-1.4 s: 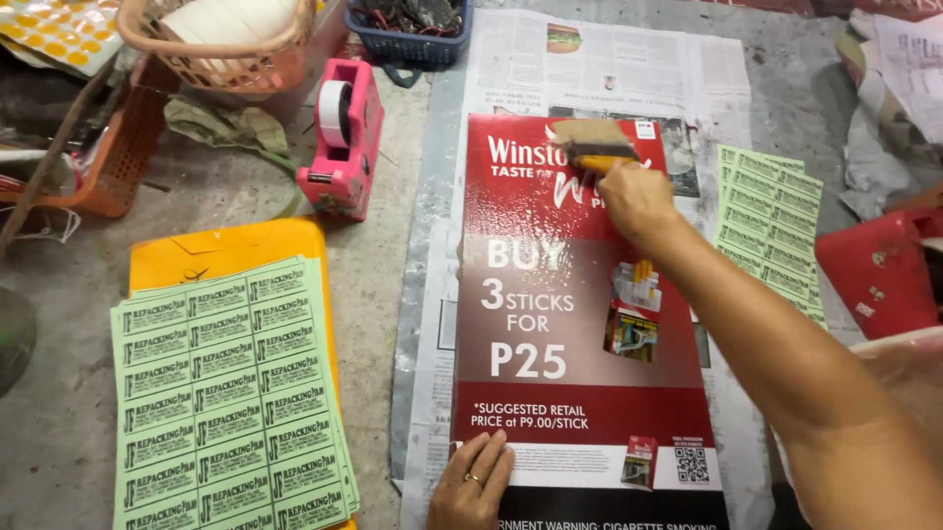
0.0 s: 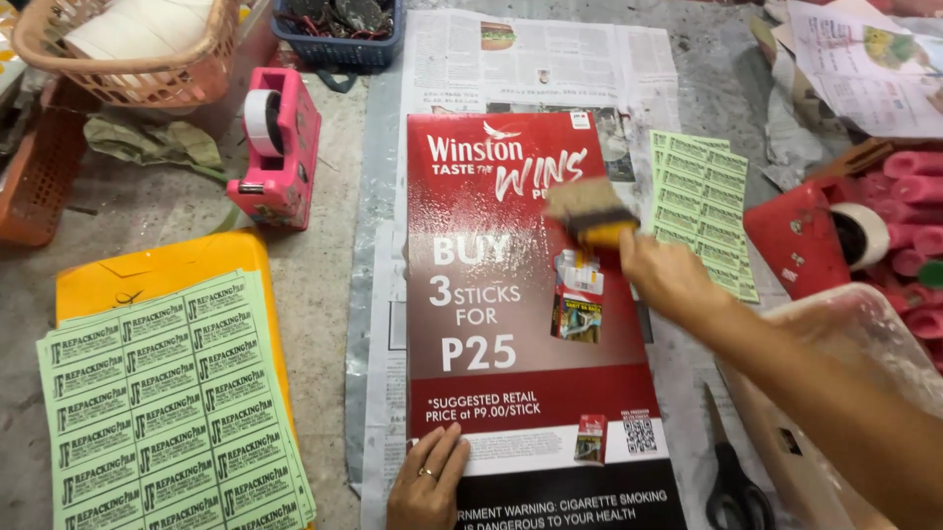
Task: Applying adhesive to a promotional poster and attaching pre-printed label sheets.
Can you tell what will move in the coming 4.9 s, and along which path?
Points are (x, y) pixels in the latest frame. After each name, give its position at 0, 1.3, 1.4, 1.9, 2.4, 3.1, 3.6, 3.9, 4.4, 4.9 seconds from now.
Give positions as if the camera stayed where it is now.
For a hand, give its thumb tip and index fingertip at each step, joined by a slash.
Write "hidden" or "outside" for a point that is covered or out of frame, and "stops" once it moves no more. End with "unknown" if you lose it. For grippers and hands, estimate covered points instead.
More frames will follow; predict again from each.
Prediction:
wide paintbrush with yellow handle: (604, 225) (565, 348) (567, 453) (467, 329) (463, 319) (622, 480) (565, 274) (613, 458) (552, 435) (506, 502)
left hand: (459, 460)/(465, 439) outside/(457, 491) outside/(459, 501) outside outside outside outside outside outside outside
right hand: (634, 257)/(629, 249) (620, 376)/(593, 347) (654, 482)/(594, 448) (493, 355)/(488, 357) (499, 352)/(497, 352) outside/(670, 491) (586, 314)/(587, 317) outside/(648, 476) (599, 495)/(592, 456) outside/(548, 489)

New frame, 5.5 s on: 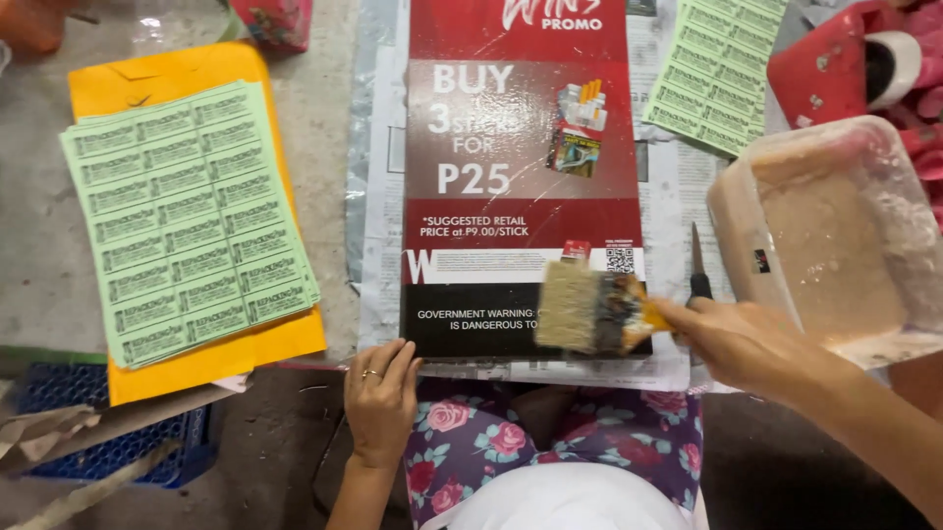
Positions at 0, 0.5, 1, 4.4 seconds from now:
wide paintbrush with yellow handle: (616, 312) (602, 308) (670, 264) hidden
green three-column label sheet: (187, 224) (187, 224) (187, 224) (155, 203)
left hand: (417, 356)/(412, 342) (414, 355)/(408, 341) (415, 356)/(410, 339) (74, 254)/(79, 263)
right hand: (685, 340)/(646, 302) (695, 304)/(636, 293) (725, 237)/(742, 253) (526, 271)/(489, 287)

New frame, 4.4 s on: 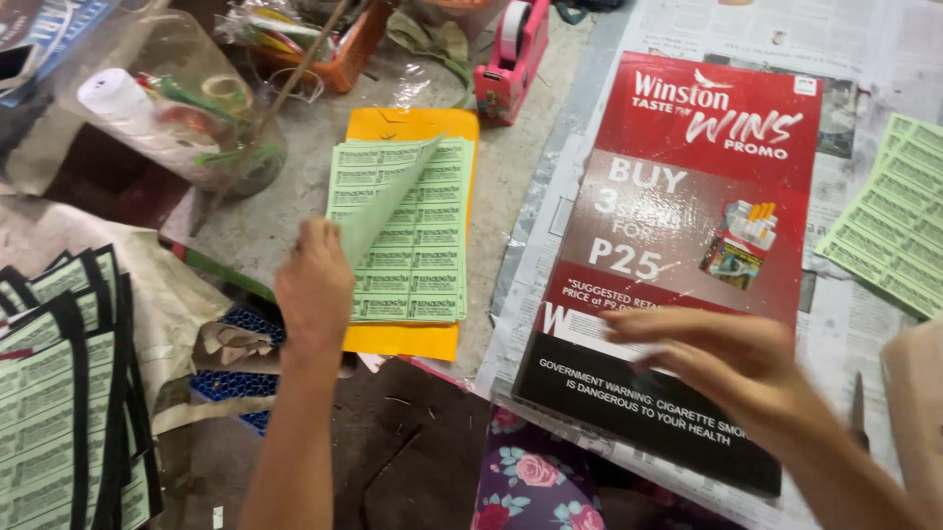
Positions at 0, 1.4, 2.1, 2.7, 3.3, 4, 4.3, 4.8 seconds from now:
green three-column label sheet: (386, 213) (433, 245) (423, 208) (492, 271) (621, 133) (722, 129) (720, 126) (715, 125)
green three-column label sheet: (415, 243) hidden (460, 255) (413, 234) stops
left hand: (336, 233)/(335, 240) (485, 250)/(476, 261) (405, 231)/(405, 237) (454, 323)/(471, 324) (495, 194)/(485, 194) (616, 141)/(612, 141) (625, 126)/(615, 120) (692, 121)/(680, 88)
right hand: (683, 354)/(637, 358) (451, 296)/(474, 243) (481, 264)/(472, 257) (577, 230)/(560, 229) (740, 143)/(745, 120) (824, 133)/(836, 113) (811, 134)/(828, 113) (736, 113)/(756, 91)

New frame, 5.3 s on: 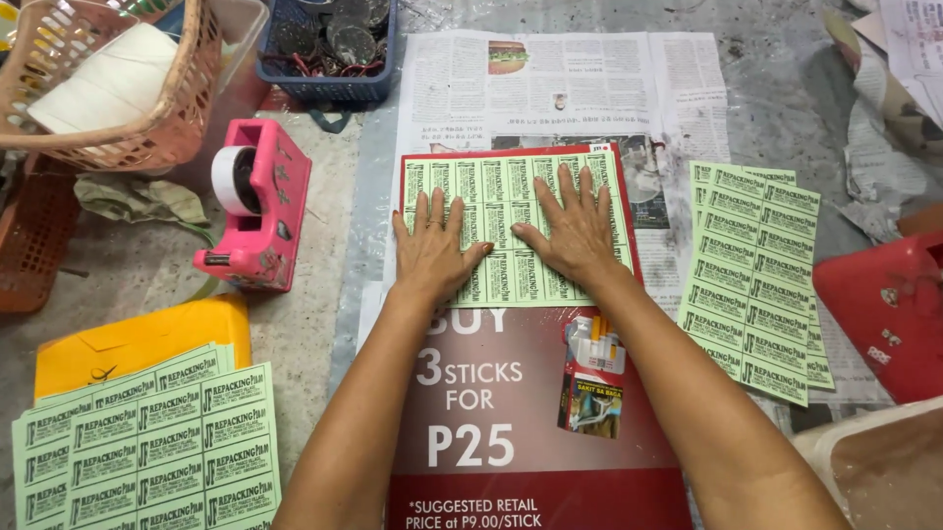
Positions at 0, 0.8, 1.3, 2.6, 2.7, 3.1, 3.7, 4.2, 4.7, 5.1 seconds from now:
green three-column label sheet: (174, 471) (174, 471) (174, 471) (174, 471) (174, 471) (203, 524) (228, 499) outside outside (529, 398)
right hand: (510, 224)/(537, 183) (511, 223)/(537, 181) (544, 207)/(563, 174) (573, 302)/(581, 289) (573, 302)/(577, 283) (520, 368)/(513, 313) outside/(291, 483) outside outside (643, 435)/(647, 408)

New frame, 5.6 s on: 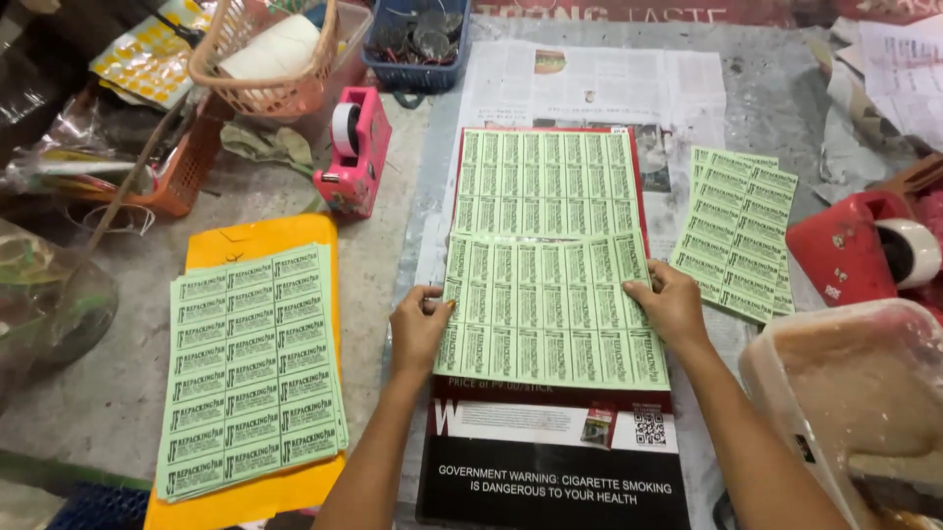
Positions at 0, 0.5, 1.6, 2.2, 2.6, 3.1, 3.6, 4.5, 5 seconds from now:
left hand: (452, 309)/(447, 298) (473, 269)/(462, 244) (513, 300)/(487, 267) (514, 297)/(489, 262) (515, 297)/(490, 262) (514, 299)/(489, 263) (517, 299)/(490, 265) (503, 293)/(467, 249) (493, 266)/(452, 228)
right hand: (633, 286)/(643, 266) (592, 285)/(599, 258) (560, 305)/(577, 270) (558, 306)/(575, 269) (557, 309)/(576, 270) (559, 299)/(581, 264) (591, 257)/(620, 237) (578, 297)/(594, 265) (579, 296)/(593, 266)

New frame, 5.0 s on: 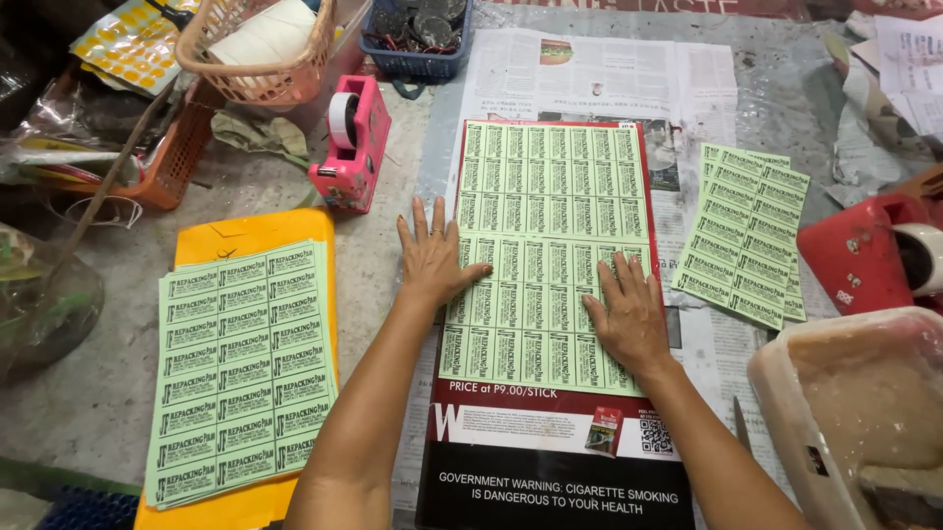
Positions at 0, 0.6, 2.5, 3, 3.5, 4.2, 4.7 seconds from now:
green three-column label sheet: (545, 312) (560, 326) (579, 343) stops
narrow green two-column label sheet: (743, 236) (743, 236) (749, 219) (747, 224) (775, 205) (638, 288) (587, 396)
left hand: (494, 264)/(452, 224) (508, 376)/(496, 331) unknown
right hand: (583, 296)/(598, 266) (544, 353)/(551, 315) (679, 297)/(694, 274) (688, 286)/(697, 256) (818, 193)/(821, 219) (732, 382)/(800, 314) (698, 404)/(710, 387)

